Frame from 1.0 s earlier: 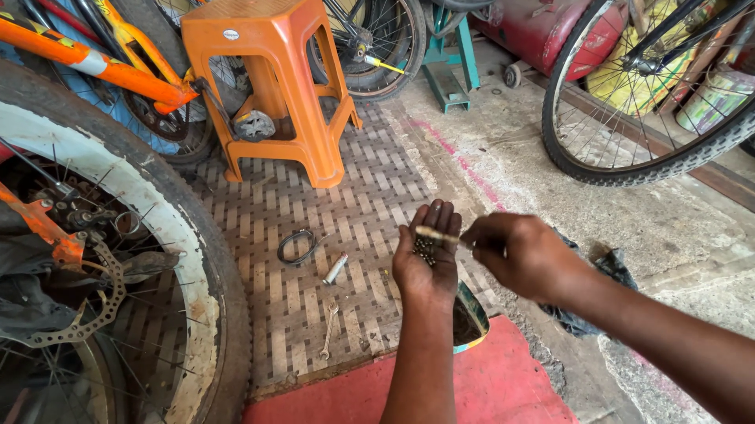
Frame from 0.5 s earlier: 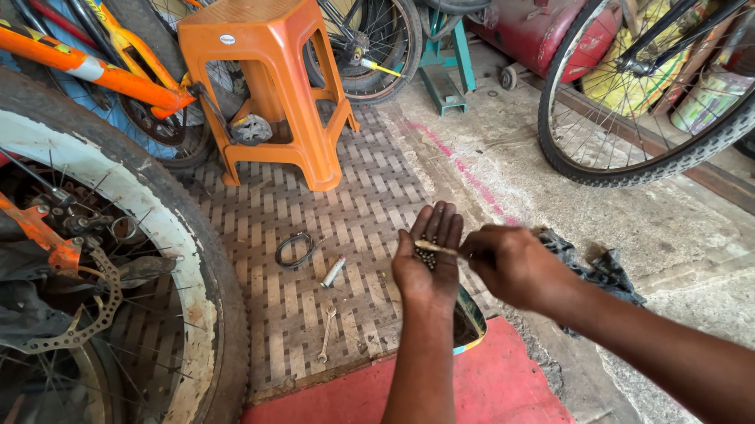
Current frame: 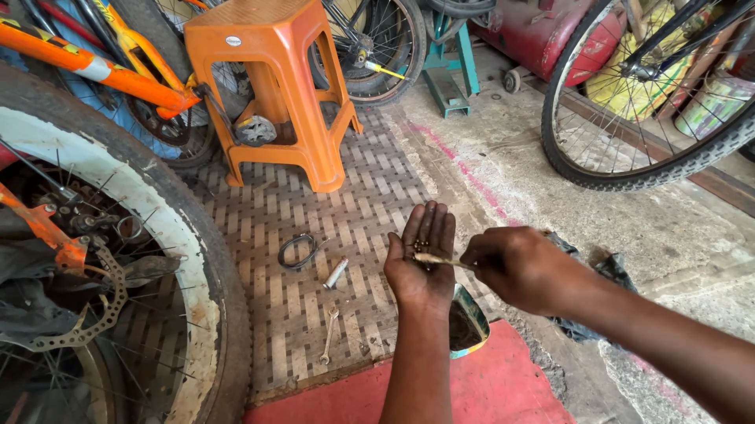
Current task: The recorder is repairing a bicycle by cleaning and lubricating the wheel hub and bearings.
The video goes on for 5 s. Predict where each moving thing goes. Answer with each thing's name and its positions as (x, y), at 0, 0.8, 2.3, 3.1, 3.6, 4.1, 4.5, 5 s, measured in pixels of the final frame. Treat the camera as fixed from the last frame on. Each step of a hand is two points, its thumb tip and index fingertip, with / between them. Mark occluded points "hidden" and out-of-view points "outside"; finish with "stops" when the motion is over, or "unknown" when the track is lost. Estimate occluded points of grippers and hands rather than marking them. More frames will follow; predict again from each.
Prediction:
dirty cream-colored toothbrush: (447, 261) (447, 265) (455, 239) (451, 253) (456, 252) (450, 254) (449, 267) (452, 260)
handful of small steel ball bearings: (422, 253) (428, 260) (430, 260) (428, 262) stops
left hand: (388, 238)/(422, 209) (397, 243)/(432, 219) (398, 241)/(432, 216) (394, 243)/(430, 216) (390, 248)/(433, 220) (391, 246)/(432, 217) stops
right hand: (478, 272)/(466, 261) (474, 272)/(467, 266) (482, 250)/(473, 237) (479, 266)/(471, 258) (486, 262)/(477, 251) (482, 259)/(474, 252) (479, 273)/(470, 266) (484, 273)/(473, 261)

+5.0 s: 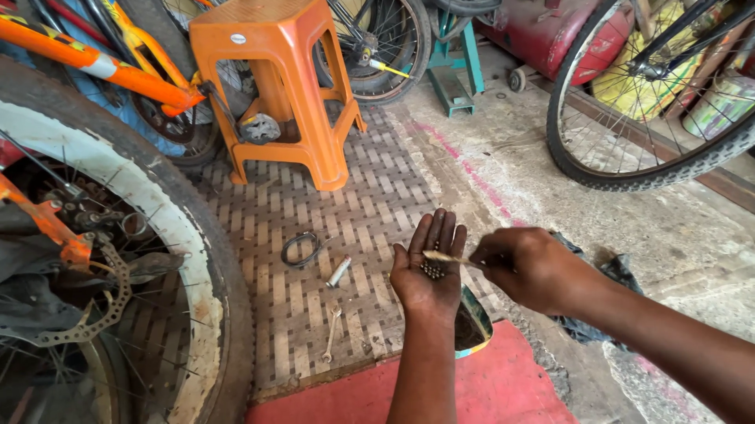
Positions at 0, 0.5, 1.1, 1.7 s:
dirty cream-colored toothbrush: (454, 260) (447, 265) (447, 257) (456, 243)
right hand: (486, 273)/(476, 262) (478, 272)/(469, 264) (479, 268)/(468, 254) (481, 259)/(473, 250)

